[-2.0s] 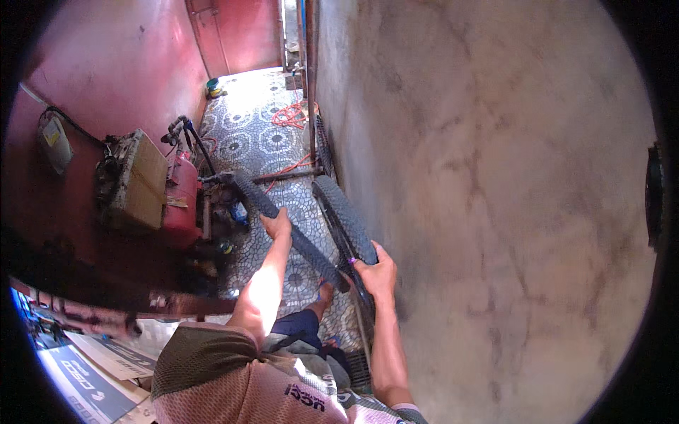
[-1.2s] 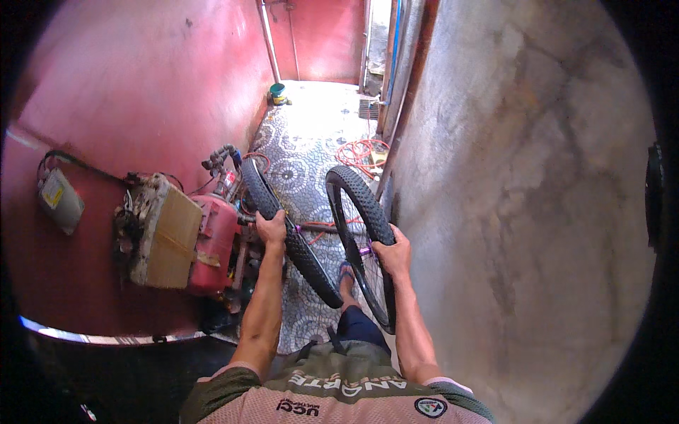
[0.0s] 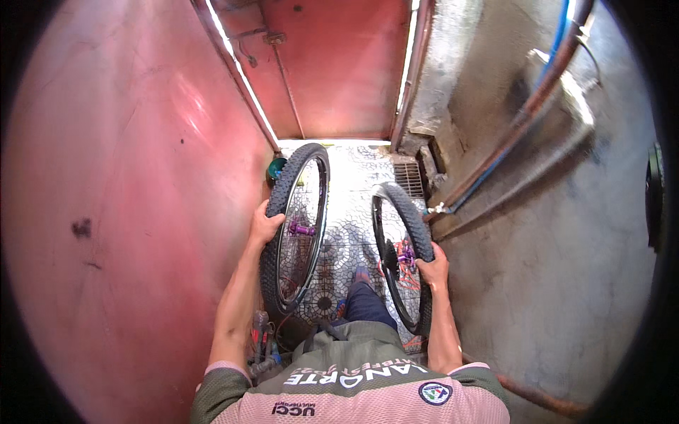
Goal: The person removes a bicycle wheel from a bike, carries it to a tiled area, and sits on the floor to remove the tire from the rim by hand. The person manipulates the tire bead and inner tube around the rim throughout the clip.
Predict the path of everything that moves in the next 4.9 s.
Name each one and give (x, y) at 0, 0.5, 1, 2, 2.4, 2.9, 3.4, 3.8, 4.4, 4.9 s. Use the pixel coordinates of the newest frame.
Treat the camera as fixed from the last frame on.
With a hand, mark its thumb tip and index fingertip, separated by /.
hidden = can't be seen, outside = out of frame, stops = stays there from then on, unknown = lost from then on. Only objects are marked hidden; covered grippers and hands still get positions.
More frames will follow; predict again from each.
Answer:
rear bicycle wheel with cassette: (402, 258) (398, 201) (384, 154) (396, 120) (394, 114) (391, 108) (392, 105) (394, 94) (395, 107) (395, 114)
front bicycle wheel with purple hub: (297, 229) (278, 205) (261, 215) (310, 83) (310, 83) (310, 83) hidden hidden hidden hidden
red metal door: (327, 69) (327, 69) (327, 69) (326, 50) (334, 50) (340, 43) (351, 36) stops
left hand: (285, 219)/(282, 208) (260, 215)/(258, 205) (231, 225)/(220, 217) (334, 22)/(305, 11) (336, 20)/(308, 8) (337, 15)/(315, 0) (353, 52)/(349, 30) (385, 90)/(390, 76) (398, 84)/(401, 83) (400, 93)/(400, 82)
right hand: (420, 262)/(431, 244) (411, 201)/(421, 188) (396, 157)/(403, 146) (414, 120)/(414, 114) (409, 113)/(406, 107) (404, 108)/(399, 103) (408, 104)/(405, 95) (395, 133)/(410, 124) (387, 117)/(398, 109) (420, 119)/(429, 109)

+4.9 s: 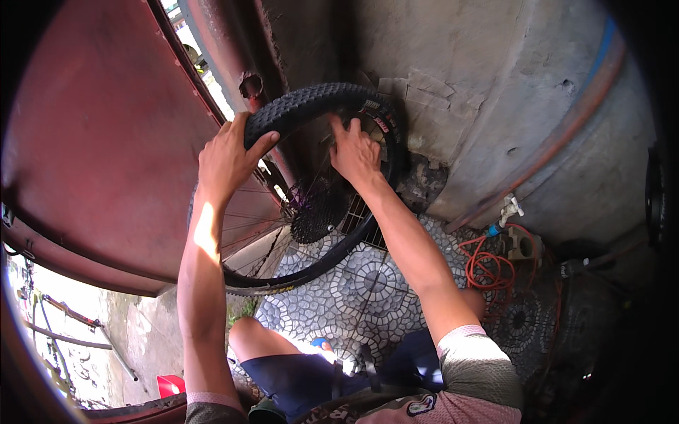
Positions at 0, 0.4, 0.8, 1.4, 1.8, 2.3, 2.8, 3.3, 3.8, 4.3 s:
rear bicycle wheel with cassette: (302, 189) (293, 203) (285, 213) (336, 186) (363, 187) (369, 190) (367, 186) (372, 183) (372, 183) (374, 178)
orange water hose: (488, 265) (488, 265) (488, 265) (488, 265) (488, 265) (488, 265) (488, 265) (488, 265) (503, 273) (499, 271)
left hand: (276, 135)/(247, 120) (222, 176)/(202, 160) (188, 211)/(172, 196) (192, 225)/(195, 215) (251, 233)/(241, 221) (282, 160)/(264, 130) (366, 126)/(379, 86) (309, 115)/(311, 87) (286, 119)/(290, 82) (306, 129)/(310, 87)
right hand: (338, 148)/(338, 112) (377, 164)/(385, 142) (385, 224)/(382, 209) (459, 179)/(458, 176) (465, 153)/(462, 147) (467, 202)/(466, 191) (422, 260)/(425, 245) (424, 236)/(424, 230) (491, 298)/(493, 292) (512, 267)/(511, 265)

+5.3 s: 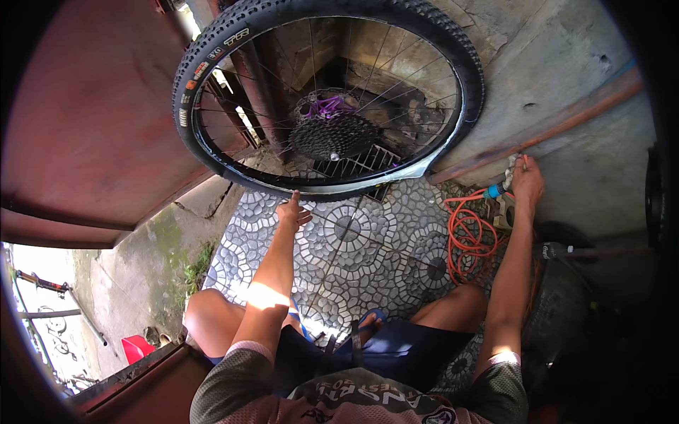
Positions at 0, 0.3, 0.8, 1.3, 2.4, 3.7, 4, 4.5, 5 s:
orange water hose: (470, 233) (470, 233) (483, 225) (464, 225) (467, 233) stops
left hand: (297, 191)/(295, 200) (327, 195)/(321, 197) (356, 218)/(348, 193) (350, 218)/(349, 202) (302, 208)/(297, 204) (310, 212)/(303, 194) (307, 211)/(303, 196) (312, 214)/(307, 202) (336, 197)/(316, 195)
right hand: (518, 156)/(524, 157) (521, 162)/(525, 158) (427, 193)/(433, 187) (359, 201)/(361, 198) (359, 205)/(360, 205) (341, 218)/(341, 214) (332, 218)/(333, 214) (336, 221)/(336, 216) (336, 223)/(336, 218)

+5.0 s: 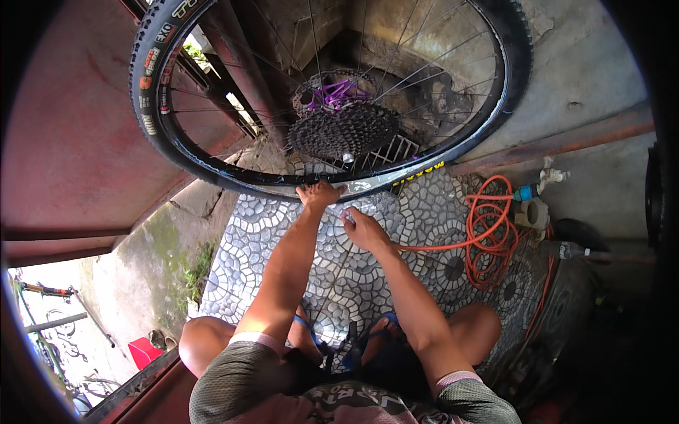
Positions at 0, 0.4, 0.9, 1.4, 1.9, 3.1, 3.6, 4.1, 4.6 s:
strip of tan rim tape: hidden hidden hidden (270, 181) (219, 194) (145, 160) (102, 175) (191, 181) (262, 173)
left hand: (346, 190)/(323, 186) (331, 183)/(324, 180) (332, 175)/(325, 176) (268, 185)/(260, 182) (201, 206)/(195, 203) (87, 155)/(80, 160) (24, 192)/(21, 200) (176, 185)/(170, 184) (336, 201)/(332, 184)
right hand: (346, 222)/(346, 215) (344, 217)/(346, 210) (368, 213)/(370, 208) (379, 209)/(381, 203) (367, 213)/(368, 207) (365, 225)/(367, 220) (368, 226)/(368, 220) (358, 221)/(360, 215) (354, 201)/(353, 196)

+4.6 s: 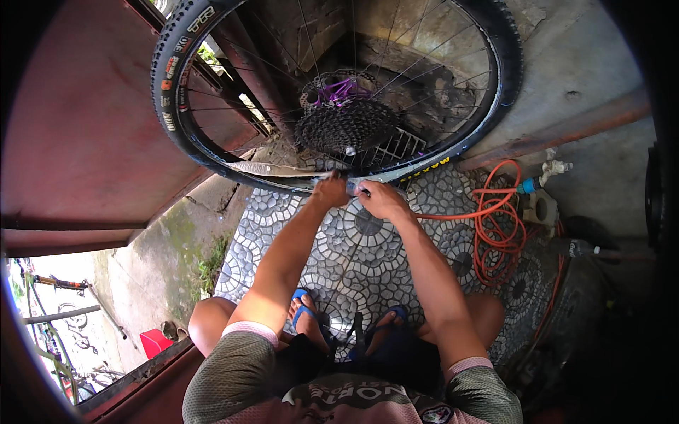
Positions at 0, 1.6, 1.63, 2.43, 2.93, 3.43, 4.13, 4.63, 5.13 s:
orange water hose: (496, 223) (496, 232) (495, 231) (491, 231) (500, 237) (510, 240) (502, 236) stops
strip of tan rim tape: (278, 170) (275, 190) (275, 189) (260, 182) (242, 178) (142, 144) (224, 215) (245, 209) (245, 209)
left hand: (348, 197)/(345, 182) (258, 182)/(259, 177) (258, 182)/(260, 176) (254, 181)/(250, 180) (204, 164)/(202, 165) (108, 117)/(109, 121) (212, 213)/(206, 198) (245, 210)/(248, 206) (270, 199)/(284, 190)
right hand: (364, 196)/(363, 192) (325, 200)/(324, 196) (325, 200)/(324, 197) (298, 197)/(297, 192) (277, 194)/(276, 188) (270, 203)/(268, 195) (291, 224)/(291, 219) (285, 247)/(283, 241) (309, 240)/(307, 233)

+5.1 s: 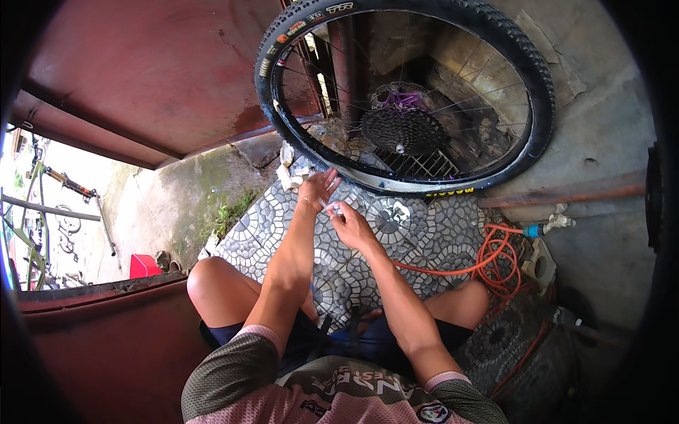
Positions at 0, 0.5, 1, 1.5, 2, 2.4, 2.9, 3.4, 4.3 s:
orange water hose: (496, 263) (493, 264) (489, 268) (493, 270) (492, 270) (488, 262) (483, 258) (474, 253) (477, 256)
left hand: (309, 171)/(323, 169) (369, 217)/(372, 216) (392, 243)/(393, 239) (386, 230)/(388, 235) (382, 233)/(386, 241) (376, 229)/(374, 234) (310, 180)/(291, 166) (315, 175)/(297, 156) (295, 154)/(291, 161)
right hand: (334, 215)/(334, 208) (373, 199)/(372, 196) (388, 185)/(384, 201) (386, 193)/(385, 205) (425, 192)/(399, 185) (367, 206)/(366, 215) (331, 224)/(337, 232) (314, 213)/(313, 204) (313, 204)/(312, 195)

